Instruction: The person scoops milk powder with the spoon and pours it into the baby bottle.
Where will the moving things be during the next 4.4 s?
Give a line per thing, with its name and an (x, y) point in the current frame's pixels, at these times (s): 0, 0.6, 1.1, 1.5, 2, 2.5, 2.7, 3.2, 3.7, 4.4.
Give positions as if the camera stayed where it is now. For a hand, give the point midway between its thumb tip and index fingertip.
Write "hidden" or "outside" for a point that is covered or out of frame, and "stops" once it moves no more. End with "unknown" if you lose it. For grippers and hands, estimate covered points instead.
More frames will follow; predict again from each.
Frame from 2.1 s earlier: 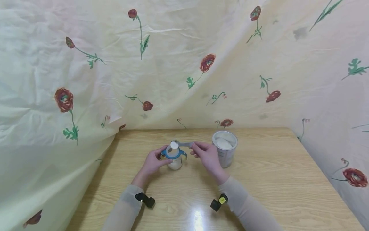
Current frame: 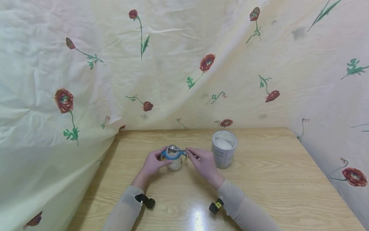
metal measuring spoon: (180, 150) (180, 152) (180, 151) (181, 150) (182, 146) (182, 143) (185, 142) (198, 134) (219, 125) (228, 132)
left hand: (177, 152) (177, 153) (177, 153) (178, 152) (178, 150) (174, 146) (170, 141) (173, 134) (199, 134) (226, 139)
right hand: (193, 151) (192, 153) (192, 153) (194, 151) (194, 145) (196, 142) (199, 141) (216, 133) (237, 122) (240, 131)

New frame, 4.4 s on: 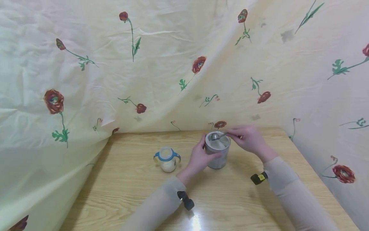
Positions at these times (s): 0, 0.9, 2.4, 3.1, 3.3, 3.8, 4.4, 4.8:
right hand: (233, 134) (226, 140) (234, 129) (241, 132) stops

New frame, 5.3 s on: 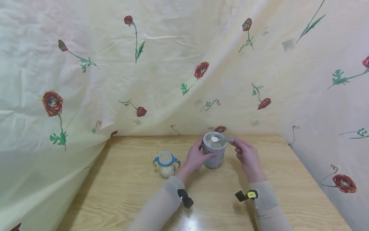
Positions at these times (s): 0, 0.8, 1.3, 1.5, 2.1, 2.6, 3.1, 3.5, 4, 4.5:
metal measuring spoon: (223, 139) (223, 134) (221, 132) (219, 131) (213, 133) (204, 134) (191, 139) (179, 140) (176, 144) (175, 145)
left hand: (216, 143) (209, 137) (196, 135) (184, 137) (167, 149) (168, 154) (170, 155) (170, 157) stops
right hand: (239, 139) (240, 137) (237, 135) (235, 135) (229, 135) (222, 136) (209, 140) (196, 140) (192, 143) (192, 144)

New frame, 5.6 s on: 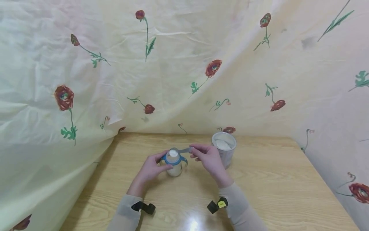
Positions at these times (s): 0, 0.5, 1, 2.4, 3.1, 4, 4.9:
metal measuring spoon: (182, 151) (181, 154) (180, 155) (180, 156) (181, 156) (184, 151) (216, 135)
right hand: (196, 148) (194, 151) (193, 153) (191, 155) (191, 155) (196, 149) (234, 137)

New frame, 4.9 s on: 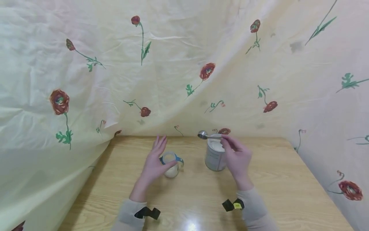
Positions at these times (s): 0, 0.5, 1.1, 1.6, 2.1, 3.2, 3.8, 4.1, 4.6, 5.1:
metal measuring spoon: (210, 136) (230, 137) (223, 144) (224, 146) (222, 145) (226, 144) (227, 143) stops
left hand: (178, 149) (205, 147) (219, 144) (224, 144) (225, 144) (222, 145) stops
right hand: (228, 138) (247, 138) (233, 146) (232, 146) (229, 147) (243, 142) (246, 142) stops

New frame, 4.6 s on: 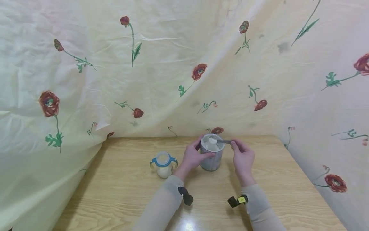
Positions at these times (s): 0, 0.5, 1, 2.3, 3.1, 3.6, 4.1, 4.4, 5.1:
metal measuring spoon: (221, 141) (222, 141) (222, 141) (223, 140) (221, 140) (221, 138) (220, 136) (219, 136) (202, 136)
left hand: (215, 143) (215, 144) (215, 144) (215, 143) (214, 143) (207, 139) (180, 138) (165, 141) (161, 154)
right hand: (239, 140) (240, 140) (240, 140) (239, 140) (238, 139) (238, 139) (237, 138) (236, 138) (220, 138)

